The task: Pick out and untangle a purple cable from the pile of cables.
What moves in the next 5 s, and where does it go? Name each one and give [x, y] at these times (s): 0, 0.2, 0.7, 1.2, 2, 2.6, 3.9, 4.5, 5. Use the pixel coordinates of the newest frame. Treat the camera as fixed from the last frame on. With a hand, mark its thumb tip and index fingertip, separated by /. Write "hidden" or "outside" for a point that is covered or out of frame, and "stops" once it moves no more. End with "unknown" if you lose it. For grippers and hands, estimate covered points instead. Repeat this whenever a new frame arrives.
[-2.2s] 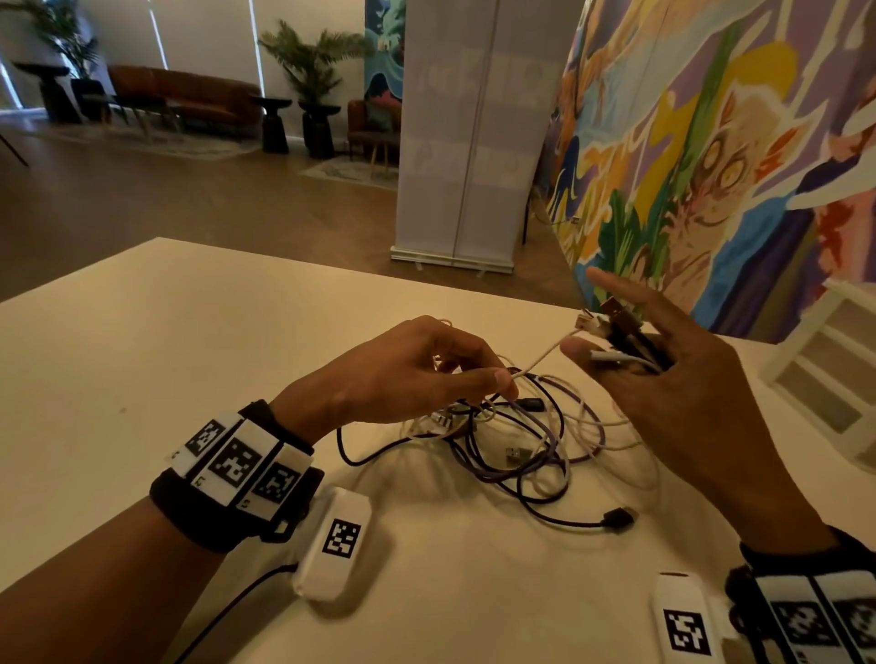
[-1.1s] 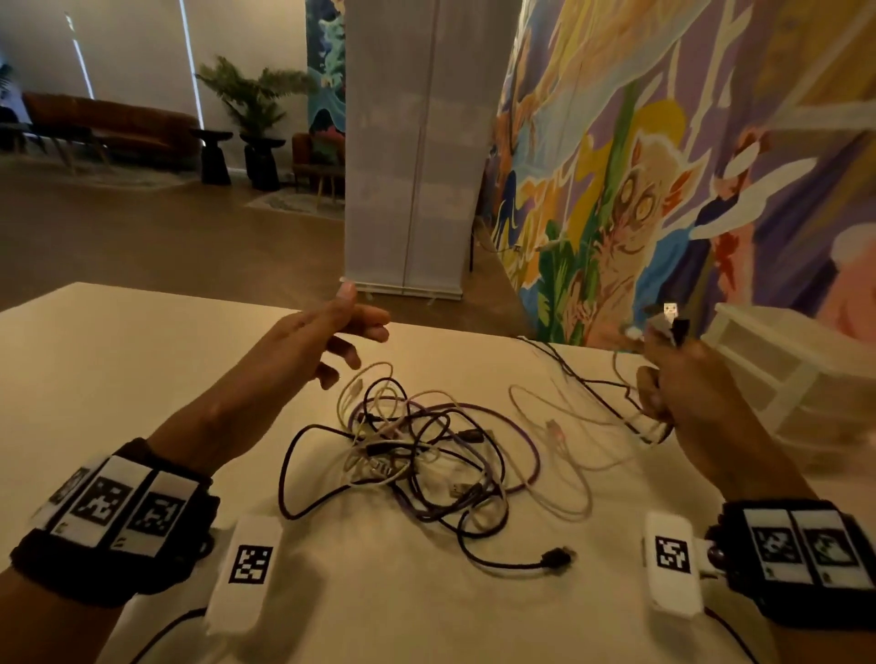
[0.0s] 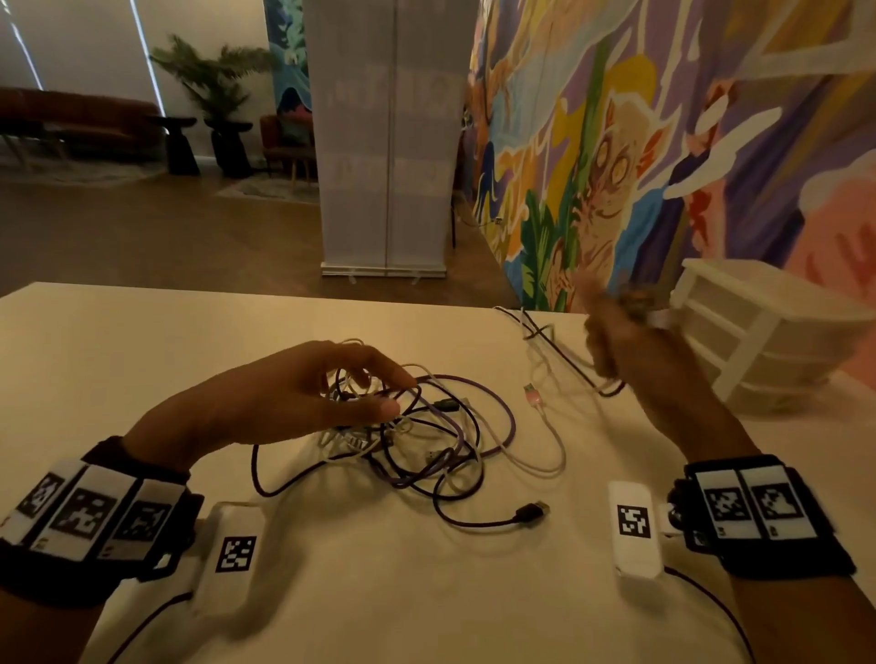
tangle of purple, black and white cables: [413, 435] [416, 438] [423, 437] [420, 435] [420, 447] [415, 445] [420, 449] [408, 433] [423, 453]
bunch of USB cable ends: [637, 322] [564, 387] [639, 301] [622, 299] [494, 387] [484, 389] [569, 331] [544, 339] [519, 397]
pale cable with pink plugs: [550, 445] [550, 445] [539, 363] [521, 353] [455, 399] [441, 394] [492, 345] [470, 341] [467, 433]
black USB cable: [449, 496] [449, 496] [449, 496] [449, 496] [452, 488] [450, 486] [473, 490] [466, 516] [466, 516]
left hand: [393, 405]/[414, 385] [378, 416]/[402, 404] [383, 419]/[397, 387] [429, 370]/[434, 340] [430, 371]/[437, 366] [416, 372]/[426, 354] [415, 404]/[453, 375] [379, 252]/[421, 317] [478, 308]/[492, 371]
right hand: [587, 272]/[592, 339] [533, 399]/[559, 413] [627, 277]/[607, 301] [611, 281]/[589, 294] [470, 409]/[465, 383] [464, 417]/[458, 388] [546, 314]/[553, 310] [515, 347]/[510, 329] [484, 417]/[485, 409]

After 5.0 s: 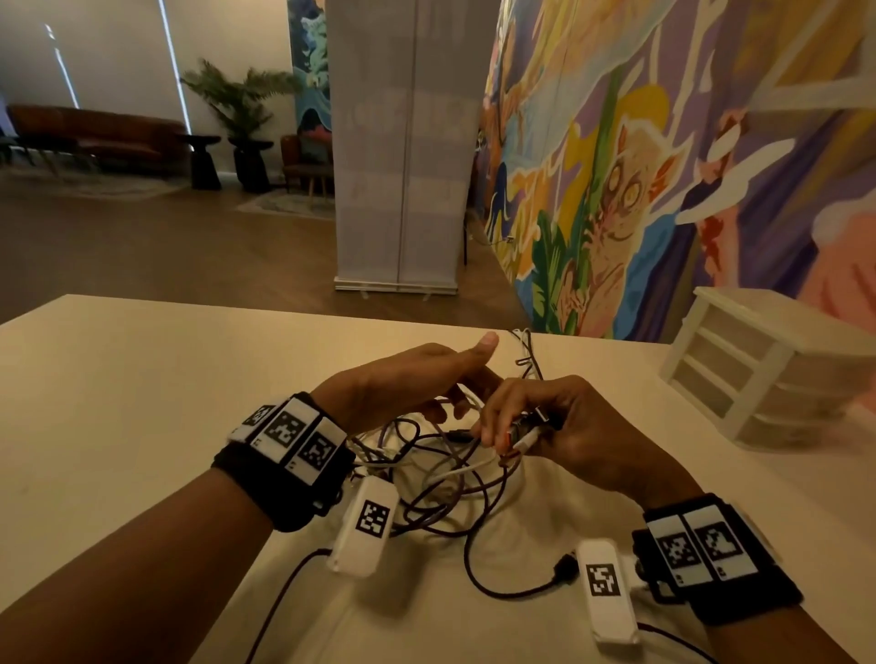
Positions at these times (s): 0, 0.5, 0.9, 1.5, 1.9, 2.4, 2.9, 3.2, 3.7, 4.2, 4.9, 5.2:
bunch of USB cable ends: [531, 424] [515, 448] [533, 403] [592, 350] [641, 377] [568, 366] [627, 347] [571, 369] [658, 348] [655, 348] [560, 369] [644, 351]
pale cable with pink plugs: [479, 459] [479, 496] [469, 355] [544, 388] [544, 416] [522, 372] [512, 341] [528, 366] [531, 346] [552, 351] [534, 345] [547, 355]
left hand: [492, 335]/[504, 396] [531, 380]/[508, 431] [478, 313]/[487, 320] [537, 393]/[533, 417] [480, 368]/[489, 420] [514, 332]/[513, 370] [496, 324]/[500, 367] [512, 341]/[512, 383] [490, 361]/[493, 394] [489, 360]/[482, 388] [510, 367]/[506, 382] [492, 358]/[485, 382]
right hand: [496, 442]/[497, 435] [489, 467]/[480, 464] [500, 414]/[491, 409] [577, 318]/[568, 354] [682, 318]/[663, 355] [521, 361]/[518, 392] [570, 338]/[594, 342] [542, 337]/[536, 382] [628, 314]/[603, 329] [611, 317]/[613, 335] [529, 348]/[520, 371] [628, 322]/[604, 335]

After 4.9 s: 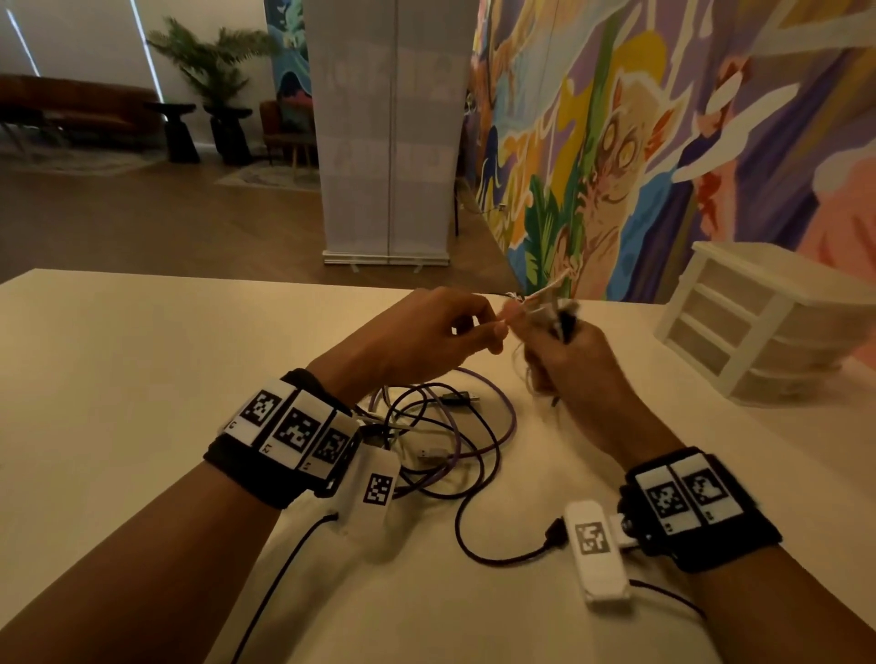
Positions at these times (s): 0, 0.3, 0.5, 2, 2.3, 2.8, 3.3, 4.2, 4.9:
bunch of USB cable ends: [554, 326] [641, 305] [556, 321] [619, 309] [518, 298] [460, 293] [549, 224] [599, 306] [520, 351]
pale cable with pink plugs: [527, 301] [540, 312] [508, 322] [484, 295] [480, 300] [423, 294] [450, 302] [492, 298] [486, 306]
left hand: [502, 325]/[498, 342] [483, 316]/[476, 342] [488, 323]/[485, 346] [388, 292]/[411, 278] [468, 327]/[487, 298] [388, 295]/[410, 267] [317, 254]/[351, 269] [449, 330]/[455, 335] [400, 395]/[405, 400]
right hand: [521, 304]/[512, 330] [624, 275]/[600, 290] [527, 298]/[504, 320] [579, 289]/[582, 305] [475, 323]/[463, 278] [416, 347]/[418, 302] [504, 227]/[517, 258] [552, 271]/[572, 325] [480, 352]/[495, 400]

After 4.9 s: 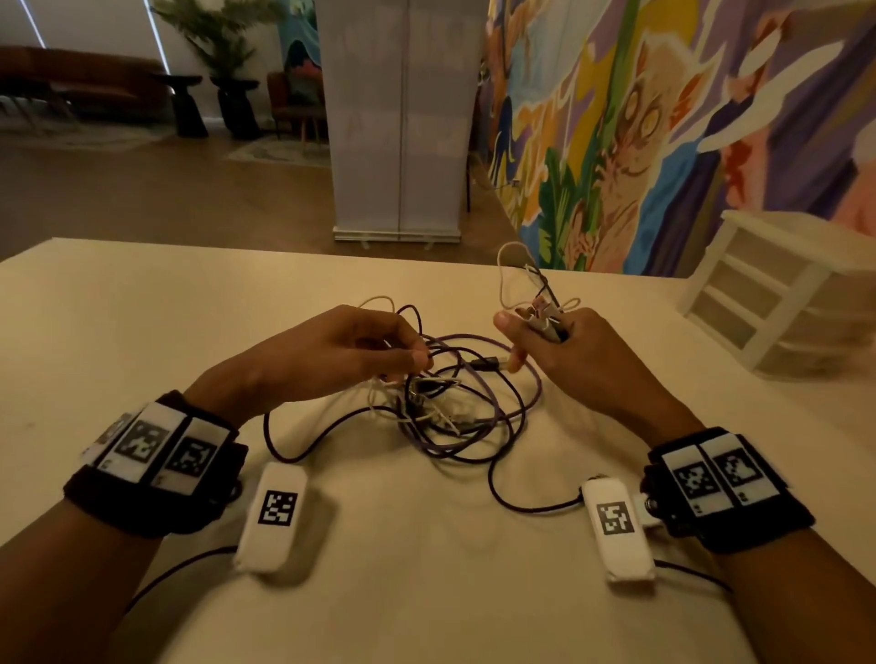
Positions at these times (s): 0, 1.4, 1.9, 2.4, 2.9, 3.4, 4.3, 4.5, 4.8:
tangle of purple, black and white cables: [452, 397] [438, 389] [437, 392] [427, 381] [426, 374] [442, 400] [437, 338] [442, 348] [443, 352]
bunch of USB cable ends: [543, 318] [587, 295] [540, 296] [646, 273] [657, 299] [656, 300] [648, 263] [628, 270] [630, 272]
pale cable with pink plugs: [509, 271] [487, 264] [496, 259] [516, 268] [547, 276] [545, 284] hidden hidden hidden
black USB cable: [495, 459] [488, 422] [496, 421] [525, 404] [495, 391] [500, 426] [454, 419] [472, 400] [454, 408]
left hand: [422, 359]/[426, 365] [437, 338]/[455, 312] [437, 344]/[446, 329] [435, 354]/[423, 360] [406, 356]/[385, 345] [427, 361]/[421, 409] [436, 396]/[435, 363] [431, 304]/[431, 340] [427, 347]/[416, 298]
right hand: [502, 318]/[516, 368] [525, 302]/[509, 276] [500, 285]/[476, 312] [687, 222]/[663, 234] [735, 220]/[734, 289] [737, 205]/[729, 275] [574, 271]/[563, 277] [565, 275]/[547, 286] [562, 284]/[549, 290]

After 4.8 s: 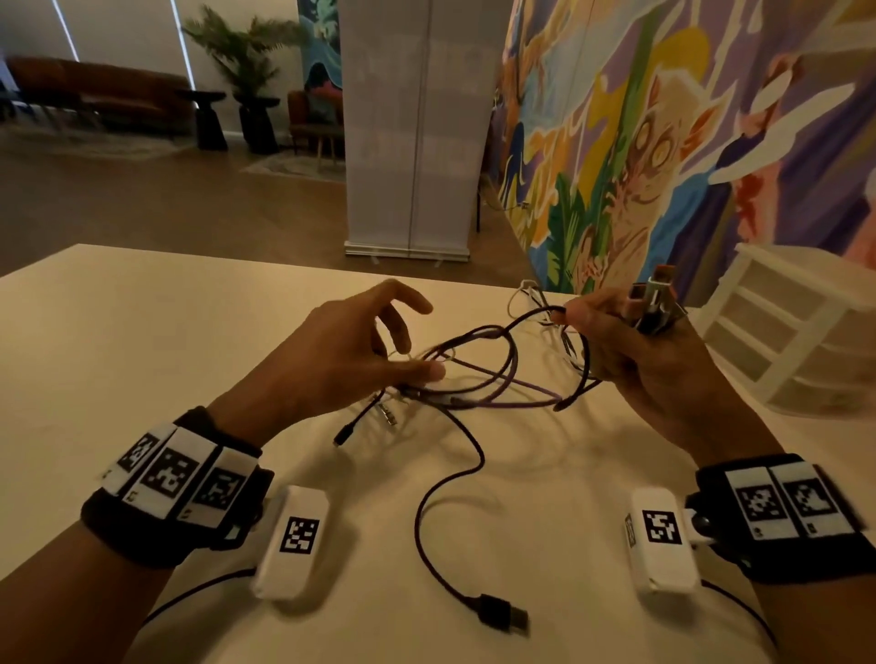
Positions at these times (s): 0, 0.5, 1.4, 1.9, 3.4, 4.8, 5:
tangle of purple, black and white cables: [458, 374] [443, 394] [476, 395] [480, 396] [494, 383] [474, 395] [458, 389]
bunch of USB cable ends: [652, 304] [561, 391] [587, 315] [600, 315] [631, 291] [590, 305] [585, 307]
black USB cable: [472, 431] [466, 452] [500, 433] [504, 432] [517, 405] [514, 421] [503, 415]
left hand: [445, 369]/[435, 319] [431, 350]/[422, 347] [452, 364]/[445, 383] [449, 370]/[448, 376] [462, 389]/[482, 367] [448, 333]/[445, 335] [435, 319]/[422, 322]
right hand: [582, 312]/[570, 318] [523, 442]/[531, 429] [548, 308]/[555, 322] [555, 307]/[564, 315] [586, 278]/[559, 278] [535, 298]/[538, 316] [540, 299]/[557, 335]

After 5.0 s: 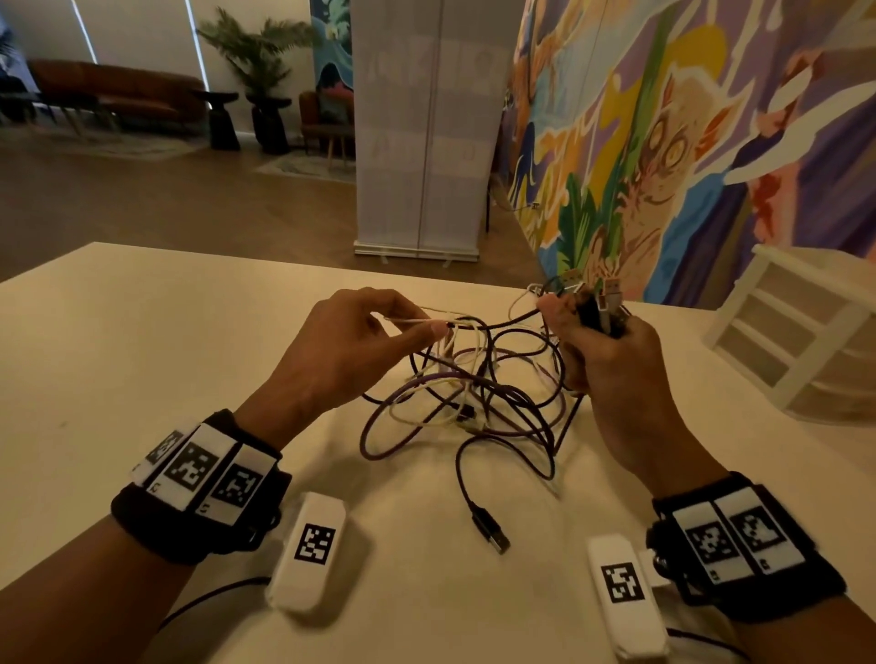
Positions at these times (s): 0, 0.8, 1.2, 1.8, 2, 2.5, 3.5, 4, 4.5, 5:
tangle of purple, black and white cables: [468, 390] [498, 377] [503, 397] [495, 425] [507, 420] [472, 432] [482, 434] [470, 429] stops
bunch of USB cable ends: [598, 308] [714, 285] [665, 285] [549, 361] [624, 307] [670, 293] [623, 320] [697, 291] [614, 324] [617, 313]
black USB cable: [513, 418] [532, 380] [519, 394] [506, 391] [528, 410] [521, 400] [511, 407] [491, 387] [496, 398] [502, 402]
left hand: [446, 319]/[432, 323] [419, 307]/[413, 287] [472, 327]/[482, 319] [416, 263]/[444, 268] [446, 284]/[468, 276] [438, 332]/[434, 330] [525, 325]/[523, 326] [483, 314]/[501, 321] [504, 325]/[516, 345] [502, 327]/[499, 381]
right hand: [552, 300]/[569, 337] [652, 269]/[646, 266] [608, 275]/[592, 275] [503, 373]/[498, 359] [575, 294]/[552, 317] [650, 260]/[610, 279] [561, 313]/[562, 337] [670, 243]/[652, 269] [571, 315]/[562, 310] [570, 301]/[563, 293]

